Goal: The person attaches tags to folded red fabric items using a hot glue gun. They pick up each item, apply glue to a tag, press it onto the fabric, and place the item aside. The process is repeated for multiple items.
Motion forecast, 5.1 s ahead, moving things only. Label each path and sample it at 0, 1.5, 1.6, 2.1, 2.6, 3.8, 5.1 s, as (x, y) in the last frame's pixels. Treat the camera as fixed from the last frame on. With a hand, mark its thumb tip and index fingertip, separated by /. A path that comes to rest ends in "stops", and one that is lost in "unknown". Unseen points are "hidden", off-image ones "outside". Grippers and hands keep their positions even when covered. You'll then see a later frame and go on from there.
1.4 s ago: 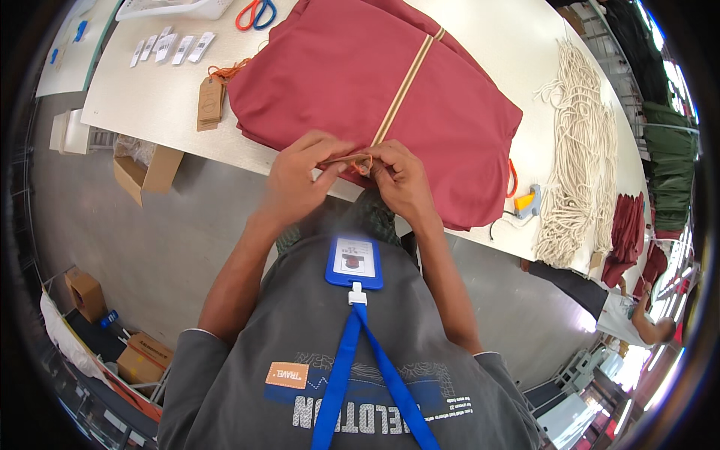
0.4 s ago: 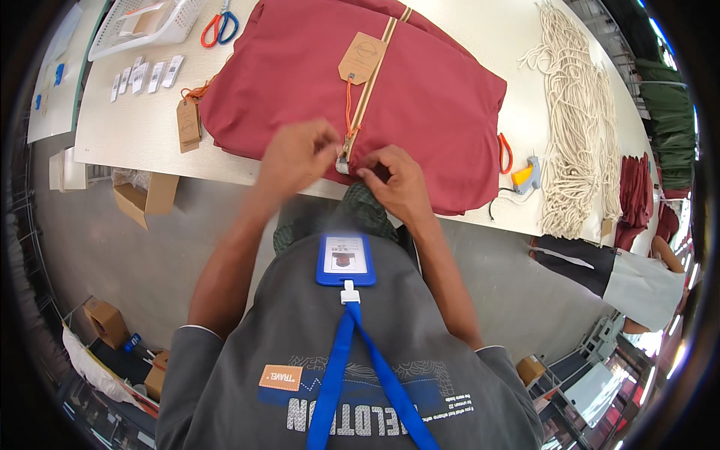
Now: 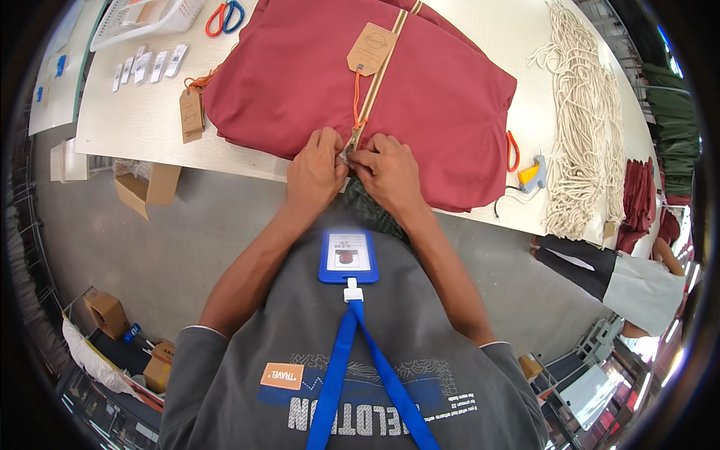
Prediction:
grey and yellow tagging gun: (533, 174) (533, 174) (533, 174) (533, 174) (533, 174) (533, 174) (566, 263)
left hand: (336, 159)/(334, 144) (343, 153)/(347, 143) (344, 153)/(346, 143) (342, 155)/(343, 144) (341, 158)/(336, 148) (338, 147)/(336, 156) (280, 109)/(281, 111)
right hand: (357, 164)/(352, 158) (360, 153)/(363, 152) (360, 154)/(362, 152) (362, 161)/(355, 150) (363, 162)/(355, 153) (367, 157)/(368, 150) (579, 268)/(578, 255)

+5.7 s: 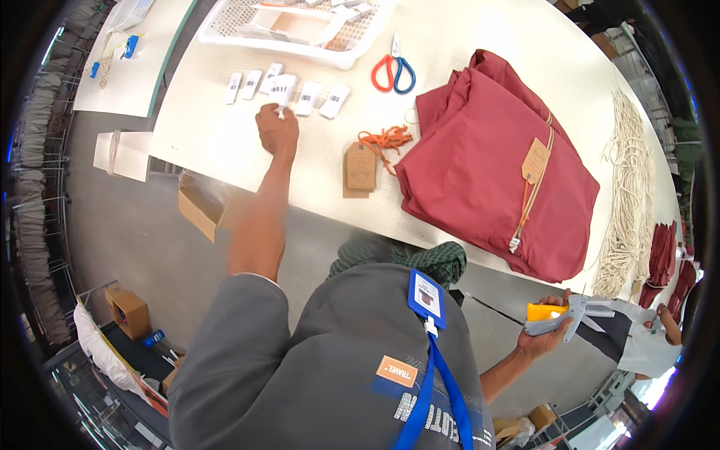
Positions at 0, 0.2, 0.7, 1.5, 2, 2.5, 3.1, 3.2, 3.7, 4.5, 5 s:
grey and yellow tagging gun: (559, 316) (551, 313) (542, 299) (533, 265) (584, 281) (602, 296) (596, 301) (596, 302) (593, 303) (562, 292) (559, 287)
white barcode label: (282, 90) (282, 90) (282, 89) (490, 172) (571, 238) (594, 269) (589, 277) (589, 277) (588, 278) (543, 272) (541, 269)
left hand: (289, 110)/(275, 106) (281, 105)/(261, 105) (289, 101)/(273, 98) (462, 186)/(465, 181) (532, 238)/(535, 228) (556, 259)/(564, 248) (560, 257)/(562, 245) (560, 257)/(562, 245) (554, 276)/(571, 265) (500, 235)/(492, 232) (500, 225)/(487, 229)
right hand: (573, 319)/(566, 289) (566, 315)/(558, 288) (562, 299)/(549, 271) (549, 275)/(511, 232) (576, 265)/(549, 245) (588, 273)/(558, 257) (587, 276)/(557, 262) (587, 276)/(557, 262) (595, 281)/(567, 245) (560, 263)/(531, 265) (560, 256)/(528, 259)

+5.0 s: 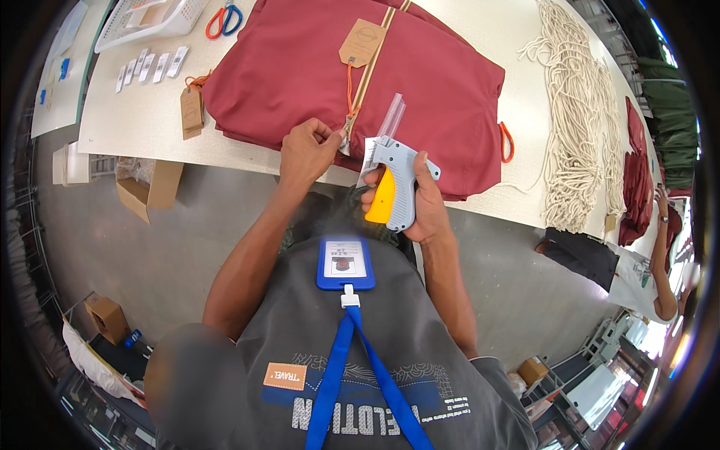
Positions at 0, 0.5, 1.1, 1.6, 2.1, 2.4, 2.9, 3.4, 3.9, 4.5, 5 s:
grey and yellow tagging gun: (396, 182) (396, 178) (394, 174) (395, 170) (392, 174) (392, 174) (389, 177) (387, 180) (381, 180) (376, 180) (370, 179)
white barcode label: (367, 161) (365, 159) (363, 159) (365, 164) (365, 171) (366, 174) (365, 179) (364, 181) (359, 179) stops
left hand: (340, 129)/(327, 138) (343, 127)/(331, 143) (335, 138)/(334, 142) (342, 141)/(340, 148) (337, 149)/(338, 154) (338, 151)/(342, 155) (338, 155)/(342, 157) (337, 157)/(341, 160) (336, 160)/(336, 158) (333, 166)/(333, 159) (334, 168)/(336, 156)
right hand: (429, 151)/(376, 162) (426, 145)/(375, 158) (418, 138)/(371, 154) (412, 132)/(371, 156) (403, 138)/(372, 166) (405, 137)/(372, 169) (402, 142)/(370, 174) (401, 145)/(367, 173) (399, 145)/(361, 171) (394, 147)/(360, 177) (386, 142)/(355, 174)

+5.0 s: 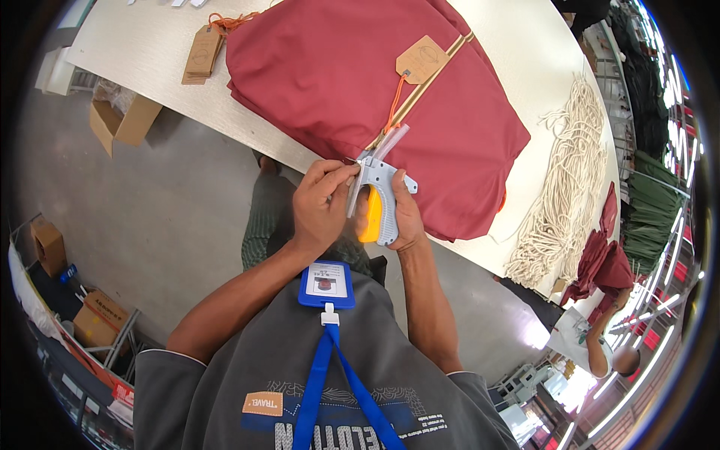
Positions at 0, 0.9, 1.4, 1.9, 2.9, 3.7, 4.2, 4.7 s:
folded red zippered garment: (388, 92) (388, 92) (388, 92) (388, 92) (388, 92) (388, 92) (437, 117) (554, 96)
brown hang tag with orange string: (421, 61) (421, 61) (421, 61) (421, 61) (421, 61) (421, 61) (423, 65) (526, 112)
grey and yellow tagging gun: (380, 200) (402, 245) (513, 242) (508, 219) (513, 223) stops
white barcode label: (354, 191) (321, 174) (355, 168) (343, 169) (384, 106) (384, 106) (343, 74) (494, 123)
left hand: (347, 177)/(354, 166) (331, 145)/(333, 146) (367, 180)/(337, 151) (365, 175)/(334, 137) (285, 122)/(281, 130) (281, 107)/(284, 120) (253, 71)/(267, 92) outside
right hand: (405, 167)/(363, 188) (435, 224)/(389, 228) (524, 243)/(521, 231) (515, 222)/(509, 217) (416, 222)/(417, 219) (460, 220)/(449, 225) (632, 260)/(629, 239) (659, 228)/(657, 223)

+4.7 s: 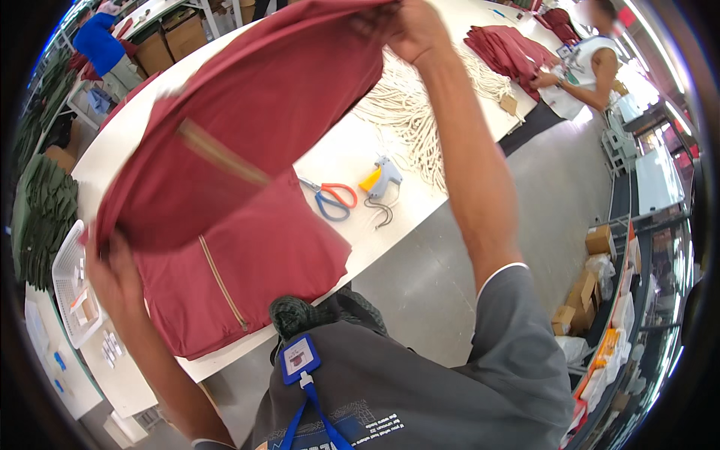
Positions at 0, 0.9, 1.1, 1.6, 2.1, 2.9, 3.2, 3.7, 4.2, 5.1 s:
folded red zippered garment: (236, 129) (339, 86) stops
brown hang tag with orange string: (250, 163) (351, 53) stops
white barcode label: (239, 216) (352, 82) stops
brown hang tag with orange string: (162, 357) (162, 357) (162, 357) (162, 357) (164, 346) (146, 369) (142, 323) (210, 251) (208, 256) (217, 260)
left hand: (95, 231)/(98, 220) (221, 345)/(223, 344) (226, 336)/(233, 337) (221, 320)/(225, 317) (173, 346)/(155, 349) (151, 380)/(132, 356) (138, 339)/(129, 308) (240, 326)/(235, 320) (250, 319)/(246, 318) (255, 320)/(249, 314)
right hand: outside (418, 158)/(415, 161) (297, 255)/(296, 251) (259, 323)/(247, 310) (263, 317)/(256, 309) (186, 338)/(174, 325) (176, 332)/(172, 324) (244, 280)/(240, 285) (241, 296)/(240, 298) (247, 310)/(245, 306)

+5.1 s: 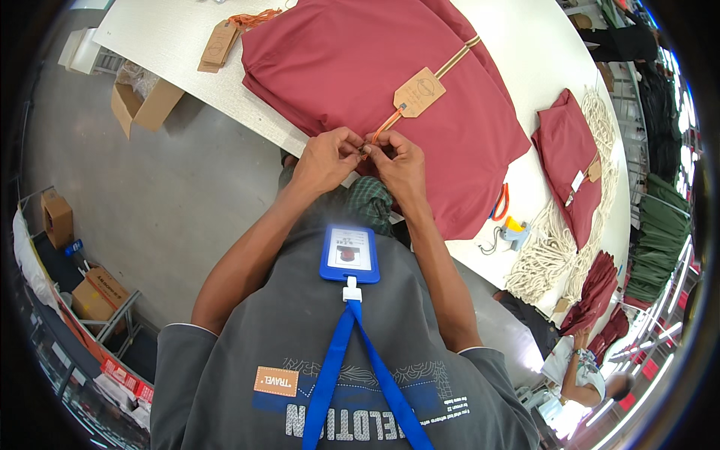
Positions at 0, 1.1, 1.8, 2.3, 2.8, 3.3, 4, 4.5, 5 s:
brown hang tag with orange string: (419, 92) (411, 101) (387, 114) (381, 125) (367, 152) (364, 146) (343, 152) (320, 173) (403, 82)
left hand: (355, 156)/(356, 145) (344, 172)/(356, 146) (341, 180)/(331, 186) (312, 180)/(317, 181) (306, 167)/(312, 171) (313, 165)/(311, 170) (320, 138)/(308, 140) (315, 169)/(306, 164) (398, 74)/(385, 54)
right hand: (368, 145)/(370, 140) (371, 150)/(374, 147) (383, 128)/(393, 132) (388, 139)/(389, 133) (374, 150)/(374, 146) (376, 146)/(375, 140) (367, 151)/(361, 143) (365, 150)/(358, 142) (396, 149)/(392, 143)

